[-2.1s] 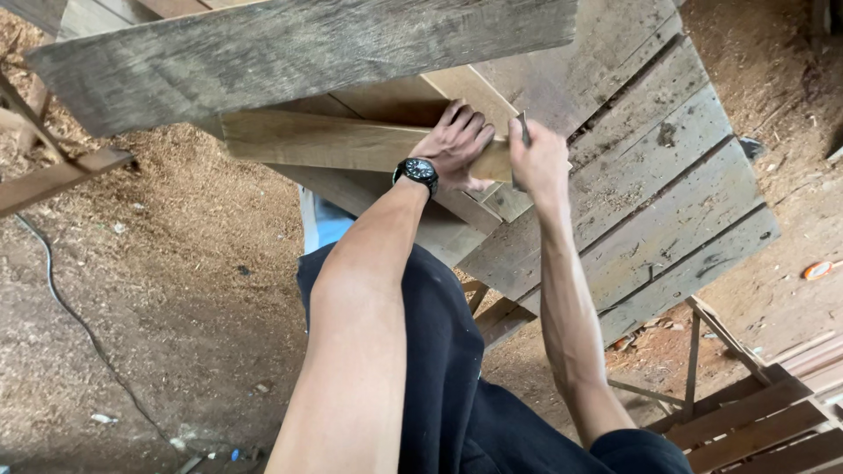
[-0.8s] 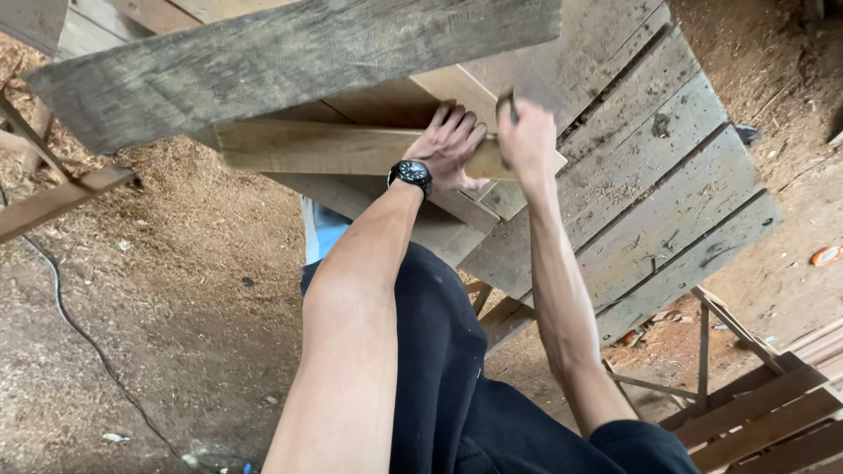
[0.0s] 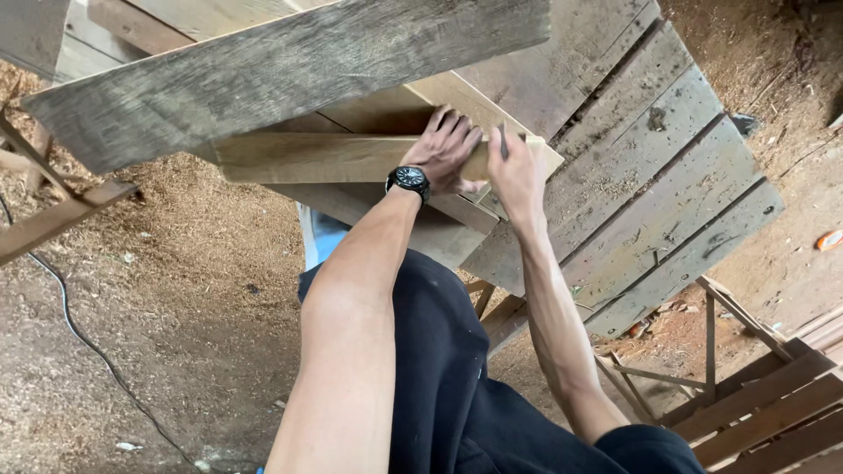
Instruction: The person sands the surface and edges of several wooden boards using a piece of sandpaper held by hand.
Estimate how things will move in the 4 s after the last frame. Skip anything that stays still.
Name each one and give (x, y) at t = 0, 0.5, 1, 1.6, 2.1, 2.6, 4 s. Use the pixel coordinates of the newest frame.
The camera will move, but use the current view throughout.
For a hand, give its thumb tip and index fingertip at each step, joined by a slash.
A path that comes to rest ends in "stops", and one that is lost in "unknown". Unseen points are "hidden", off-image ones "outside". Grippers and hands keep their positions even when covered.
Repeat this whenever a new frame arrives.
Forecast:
folded dark grey sandpaper: (502, 142) (507, 108) (501, 104) (503, 86) (513, 114) (504, 92) (492, 97)
left hand: (484, 189)/(472, 129) (488, 182)/(479, 123) (485, 180)/(475, 118) (489, 175)/(479, 106) (488, 176)/(477, 113) (489, 178)/(479, 112) (482, 184)/(471, 118)
right hand: (497, 128)/(492, 144) (497, 100)/(495, 117) (497, 84)/(500, 93) (499, 86)/(500, 100) (504, 102)/(502, 116) (505, 91)/(497, 97) (489, 94)/(487, 111)

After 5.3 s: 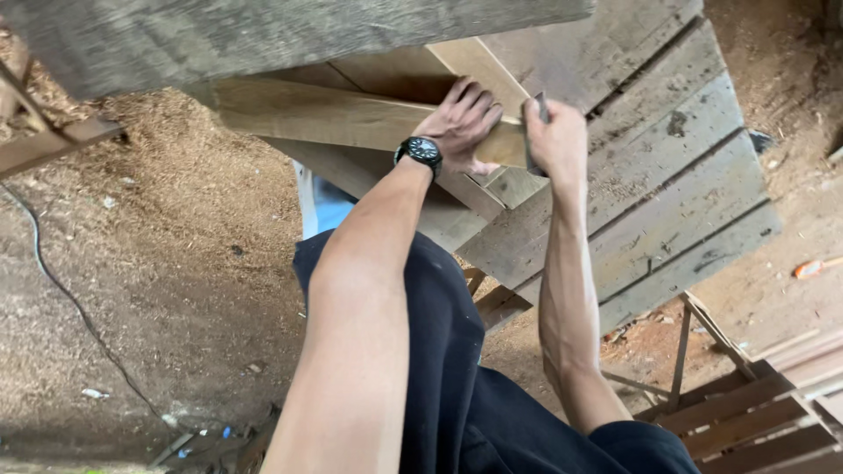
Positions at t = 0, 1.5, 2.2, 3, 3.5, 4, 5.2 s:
folded dark grey sandpaper: (539, 118) (552, 78) (565, 85) (557, 106) (556, 108) (566, 73) (538, 110)
left hand: (496, 172)/(492, 105) (499, 166)/(497, 101) (502, 170)/(496, 107) (489, 146)/(502, 98) (494, 167)/(497, 108) stops
right hand: (536, 105)/(529, 128) (547, 83)/(543, 99) (556, 86)/(549, 104) (559, 89)/(548, 108) (555, 95)/(543, 115) (556, 75)/(544, 89) (538, 85)/(531, 105)

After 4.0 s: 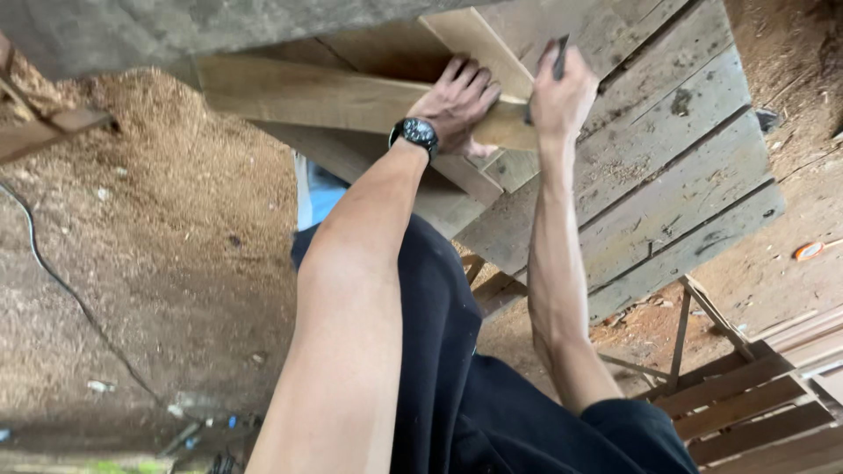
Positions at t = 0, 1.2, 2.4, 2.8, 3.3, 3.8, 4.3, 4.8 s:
folded dark grey sandpaper: (560, 59) (532, 96) (537, 66) (539, 59) (519, 106) (535, 76) (523, 94) (519, 99)
right hand: (550, 62)/(537, 76) (532, 71)/(524, 92) (533, 48)/(523, 67) (530, 51)/(522, 66) (513, 87)/(506, 103) (529, 57)/(519, 79) (525, 87)/(524, 80) (518, 81)/(511, 94)

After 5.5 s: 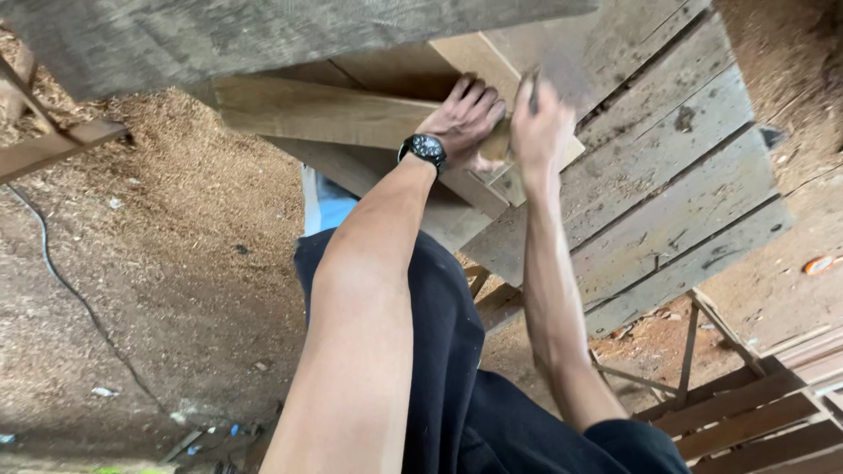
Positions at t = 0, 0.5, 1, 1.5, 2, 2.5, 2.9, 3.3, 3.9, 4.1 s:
folded dark grey sandpaper: (533, 93) (530, 82) (523, 125) (543, 89) (529, 133) (521, 92) (511, 87) (509, 85) (523, 85) (522, 108)
left hand: (483, 131)/(496, 98) (494, 166)/(489, 93) (487, 171)/(485, 105) (487, 171)/(486, 108) (485, 170)/(487, 101) (474, 163)/(477, 100) (466, 162)/(471, 98) (462, 162)/(465, 98) (473, 158)/(470, 93) (475, 163)/(474, 93)
right hand: (529, 75)/(520, 93) (525, 74)/(518, 93) (518, 114)/(507, 129) (535, 90)/(524, 109) (519, 112)/(512, 125) (520, 85)/(512, 97) (512, 76)/(505, 92) (501, 77)/(493, 97) (524, 69)/(516, 92) (518, 99)/(514, 126)

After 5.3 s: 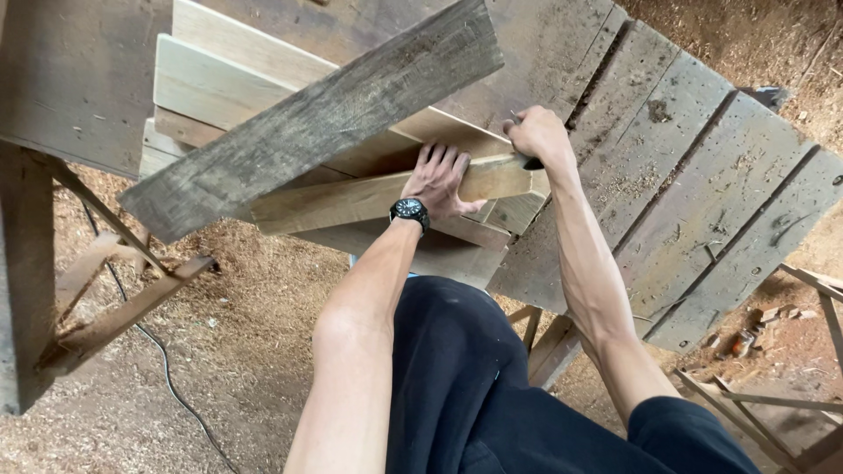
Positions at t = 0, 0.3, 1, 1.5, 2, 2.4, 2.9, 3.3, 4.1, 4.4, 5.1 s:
folded dark grey sandpaper: (529, 158) (526, 160) (522, 163) (527, 157) (537, 159) (539, 159) (538, 170) (538, 173) (541, 146) (540, 157) (521, 125)
right hand: (509, 124)/(515, 134) (510, 127)/(512, 139) (507, 127)/(518, 146) (518, 132)/(521, 150) (525, 132)/(527, 149) (529, 130)/(523, 141) (534, 132)/(533, 131) (536, 140)/(530, 153) (542, 113)/(533, 127) (541, 124)/(539, 144) (519, 119)/(517, 135)

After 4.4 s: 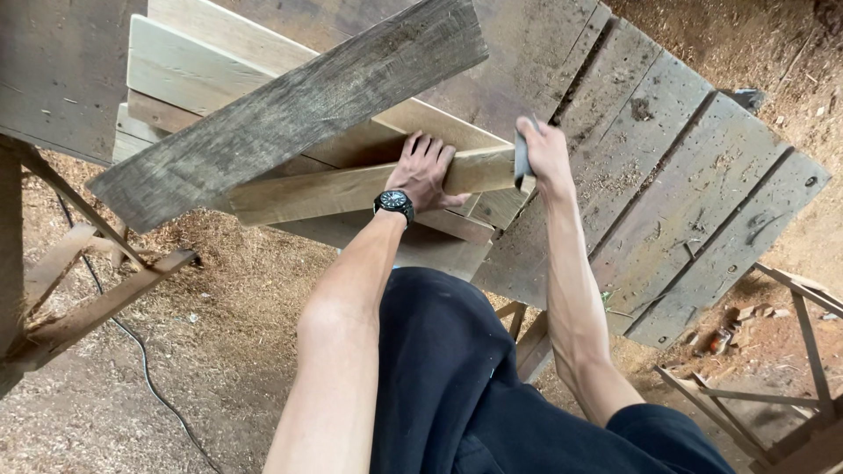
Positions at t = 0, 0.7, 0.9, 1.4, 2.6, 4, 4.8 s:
folded dark grey sandpaper: (522, 157) (502, 125) (489, 130) (479, 117) (477, 124) (487, 170) (486, 129)
left hand: (465, 200)/(447, 149) (472, 197)/(451, 149) (471, 202)/(450, 149) (470, 205)/(454, 145) (476, 198)/(454, 143) (475, 198)/(452, 140) (486, 205)/(467, 145)
right hand: (523, 124)/(520, 143) (500, 119)/(499, 135) (487, 127)/(486, 145) (479, 114)/(478, 130) (474, 118)/(483, 134) (468, 133)/(484, 136) (483, 127)/(491, 133)

